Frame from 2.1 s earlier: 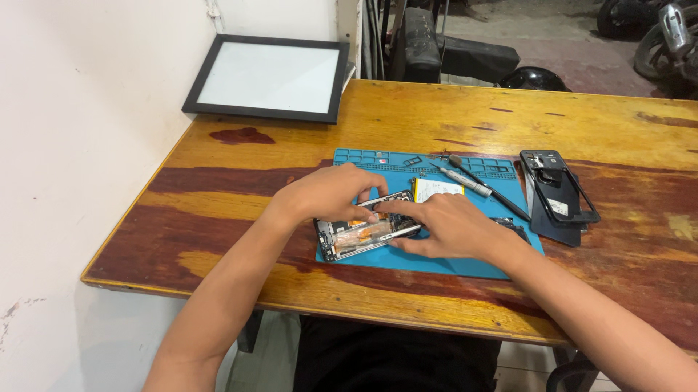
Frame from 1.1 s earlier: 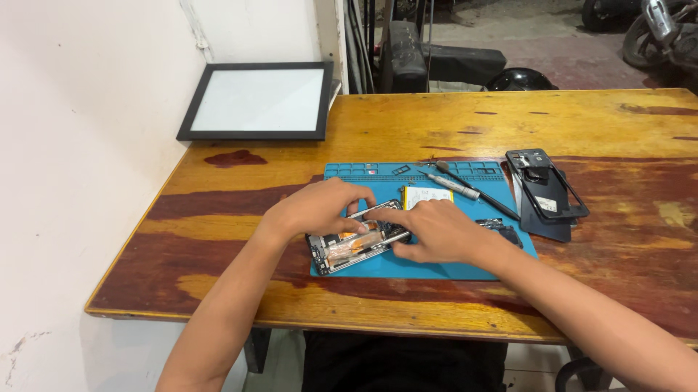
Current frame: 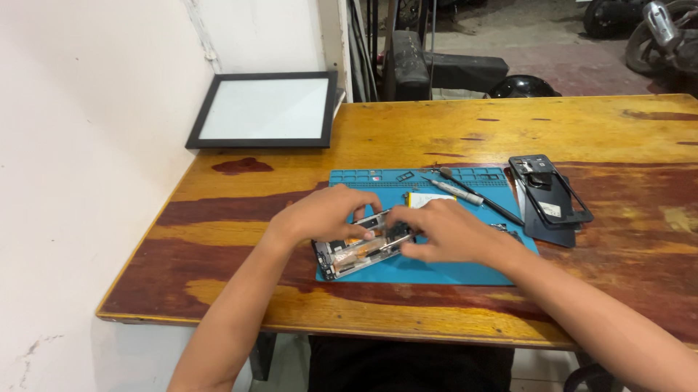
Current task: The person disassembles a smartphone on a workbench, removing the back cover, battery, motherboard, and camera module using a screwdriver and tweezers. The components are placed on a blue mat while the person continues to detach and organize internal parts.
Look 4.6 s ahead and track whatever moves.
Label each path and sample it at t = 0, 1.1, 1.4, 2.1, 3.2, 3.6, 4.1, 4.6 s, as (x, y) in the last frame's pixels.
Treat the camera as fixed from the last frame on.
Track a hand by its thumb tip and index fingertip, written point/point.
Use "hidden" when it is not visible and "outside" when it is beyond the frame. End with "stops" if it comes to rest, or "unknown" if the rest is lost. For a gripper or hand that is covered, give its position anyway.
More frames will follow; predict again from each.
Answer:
blue phone motherboard: (397, 230) (400, 226) (399, 226) (383, 223) (375, 219) stops
thin silver metal tool: (399, 242) (412, 206) (411, 207) (420, 212) (433, 239) (435, 231) stops
left hand: (372, 240)/(378, 215) (369, 242)/(369, 219) (372, 236)/(385, 199) (378, 226)/(383, 207) (385, 219)/(374, 210) stops
right hand: (404, 248)/(389, 227) (406, 218)/(413, 215) (400, 220)/(401, 214) (424, 213)/(437, 222) (431, 241)/(440, 246) (428, 233)/(433, 240) stops

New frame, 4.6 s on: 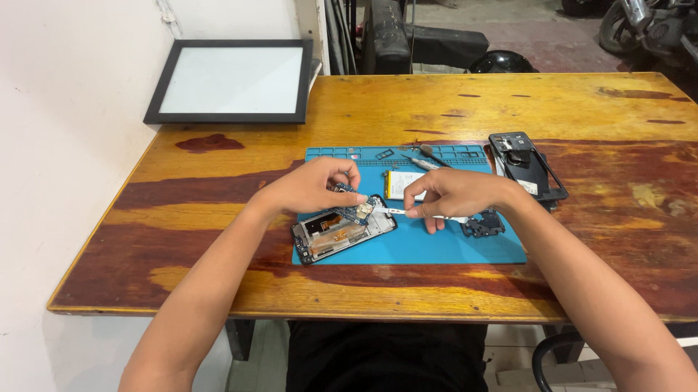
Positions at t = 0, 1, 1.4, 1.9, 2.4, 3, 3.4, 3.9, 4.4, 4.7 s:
blue phone motherboard: (352, 204) (351, 208) (352, 209) (351, 200) (355, 202) (355, 201) (346, 186) (332, 188) (337, 189) (340, 191)
thin silver metal tool: (419, 213) (403, 207) (400, 202) (387, 196) (383, 196) (382, 199) (387, 195) (401, 196) (396, 197) (394, 198)
left hand: (364, 203)/(352, 195) (362, 205)/(366, 200) (363, 206)/(366, 202) (359, 202)/(363, 196) (363, 204)/(364, 198) (360, 204)/(364, 198) (361, 183)/(358, 178) (336, 174)/(331, 170) (344, 188)/(335, 180) (347, 189)/(336, 182)
right hand: (409, 217)/(414, 223) (402, 209)/(406, 214) (403, 205)/(405, 208) (379, 202)/(377, 203) (379, 205)/(380, 210) (379, 210)/(381, 217) (390, 206)/(392, 212) (399, 203)/(402, 202) (404, 203)/(409, 197) (395, 203)/(396, 200)

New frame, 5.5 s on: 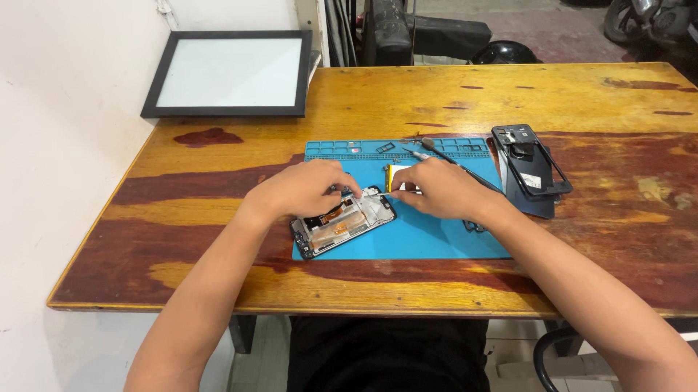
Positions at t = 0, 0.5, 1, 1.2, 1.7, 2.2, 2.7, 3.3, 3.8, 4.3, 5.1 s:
phone midframe chassis: (344, 222) (344, 222) (344, 222) (344, 222) (345, 221) (345, 218) (340, 190) (297, 140) (327, 146) (337, 157) (311, 146)
thin silver metal tool: (395, 193) (394, 193) (396, 193) (397, 192) (398, 191) (409, 184) (407, 149) (397, 156) (395, 162) (393, 176) (390, 167)
left hand: (335, 198)/(356, 197) (347, 201)/(361, 195) (354, 185)/(351, 190) (366, 225)/(352, 182) (362, 242)/(357, 187) (357, 233)/(358, 178) (351, 194)/(356, 156) (262, 119)/(334, 109) (342, 124)/(346, 117) (351, 138)/(347, 127) (288, 102)/(334, 115)
right hand: (397, 199)/(394, 195) (398, 198)/(396, 194) (399, 198)/(394, 194) (402, 197)/(398, 192) (403, 196)/(401, 189) (405, 188)/(401, 182) (399, 157)/(406, 148) (388, 172)/(397, 157) (390, 173)/(398, 165) (392, 182)/(392, 177) (386, 173)/(391, 167)

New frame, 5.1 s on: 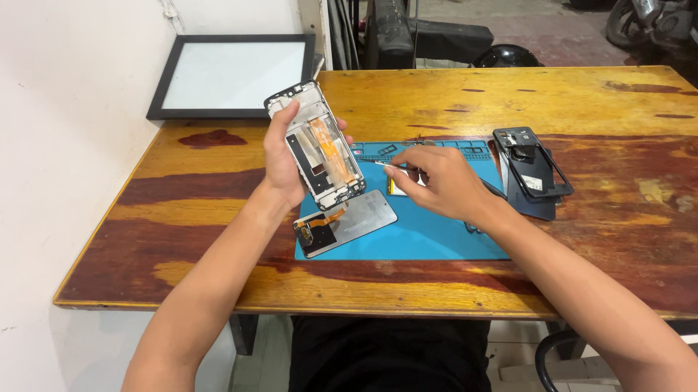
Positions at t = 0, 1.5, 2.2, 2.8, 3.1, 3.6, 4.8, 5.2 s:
thin silver metal tool: (393, 167) (369, 202) (358, 208) (356, 209) (353, 206) (367, 199) (361, 206) (358, 209)
left hand: (291, 101)/(336, 115) (323, 123)/(336, 136) (320, 125)/(331, 136) (317, 124)/(333, 131) (300, 114)/(317, 123) (277, 102)/(319, 109) (300, 114)/(331, 117) (311, 122)/(327, 126)
right hand: (389, 173)/(393, 167) (370, 207)/(372, 201) (363, 214)/(372, 209) (377, 219)/(369, 212) (376, 218)/(371, 207) (366, 212)/(377, 201) (364, 211)/(381, 210) (362, 216)/(375, 214)

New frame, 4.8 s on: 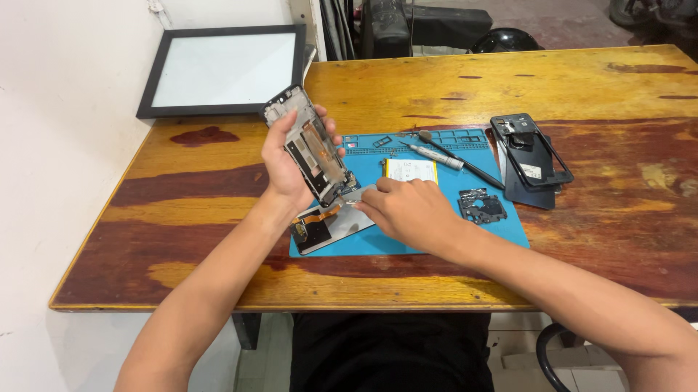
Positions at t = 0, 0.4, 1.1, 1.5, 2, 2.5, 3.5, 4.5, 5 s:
phone midframe chassis: (308, 147) (308, 152) (299, 149) (293, 146) (257, 137) (251, 138) (255, 143) (297, 148) (301, 154)
blue phone motherboard: (348, 183) (348, 183) (348, 183) (348, 183) (348, 183) (339, 197) (343, 192) (345, 164) (345, 164)
thin silver metal tool: (356, 203) (352, 206) (361, 201) (394, 178) (412, 162) (343, 182) (354, 178) (359, 186) (373, 193)
left hand: (289, 111)/(321, 113) (301, 119)/(318, 122) (287, 113)/(304, 120) (278, 109)/(296, 117) (236, 101)/(259, 109) (227, 101)/(245, 108) (235, 102)/(251, 109) (243, 97)/(321, 116) (246, 106)/(319, 116)
right hand: (358, 208)/(376, 206) (357, 213)/(370, 211) (357, 206)/(371, 208) (377, 183)/(390, 180) (412, 184)/(420, 176) (331, 195)/(336, 184) (350, 199)/(353, 178) (358, 193)/(359, 190) (363, 198)/(365, 193)

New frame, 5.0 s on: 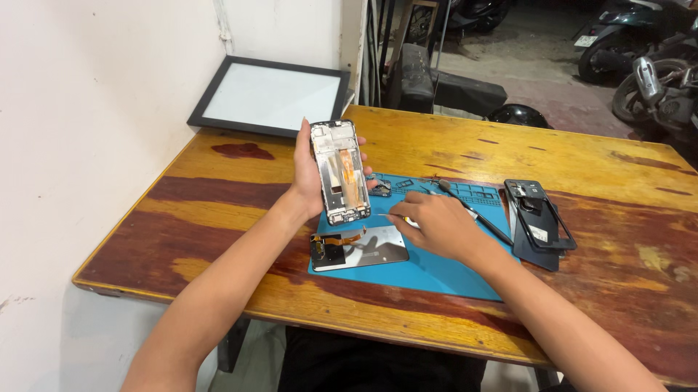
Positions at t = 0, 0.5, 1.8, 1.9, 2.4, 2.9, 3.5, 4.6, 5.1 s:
phone midframe chassis: (340, 172) (337, 169) (340, 168) (340, 168) (341, 169) (341, 169) (342, 168) (348, 172) (355, 179)
left hand: (301, 121)/(363, 142) (295, 120)/(358, 136) (301, 115)/(364, 136) (301, 116)/(364, 137) (301, 116)/(365, 137) (303, 114)/(367, 136) (304, 115)/(370, 135) (316, 118)/(377, 144) (331, 119)/(390, 153)
right hand: (392, 221)/(393, 217) (388, 223)/(390, 215) (392, 221)/(398, 215) (393, 220)/(399, 215) (396, 215)/(404, 210) (397, 210)/(405, 208) (396, 209)/(402, 208) (393, 215)/(403, 214) (391, 221)/(407, 221)

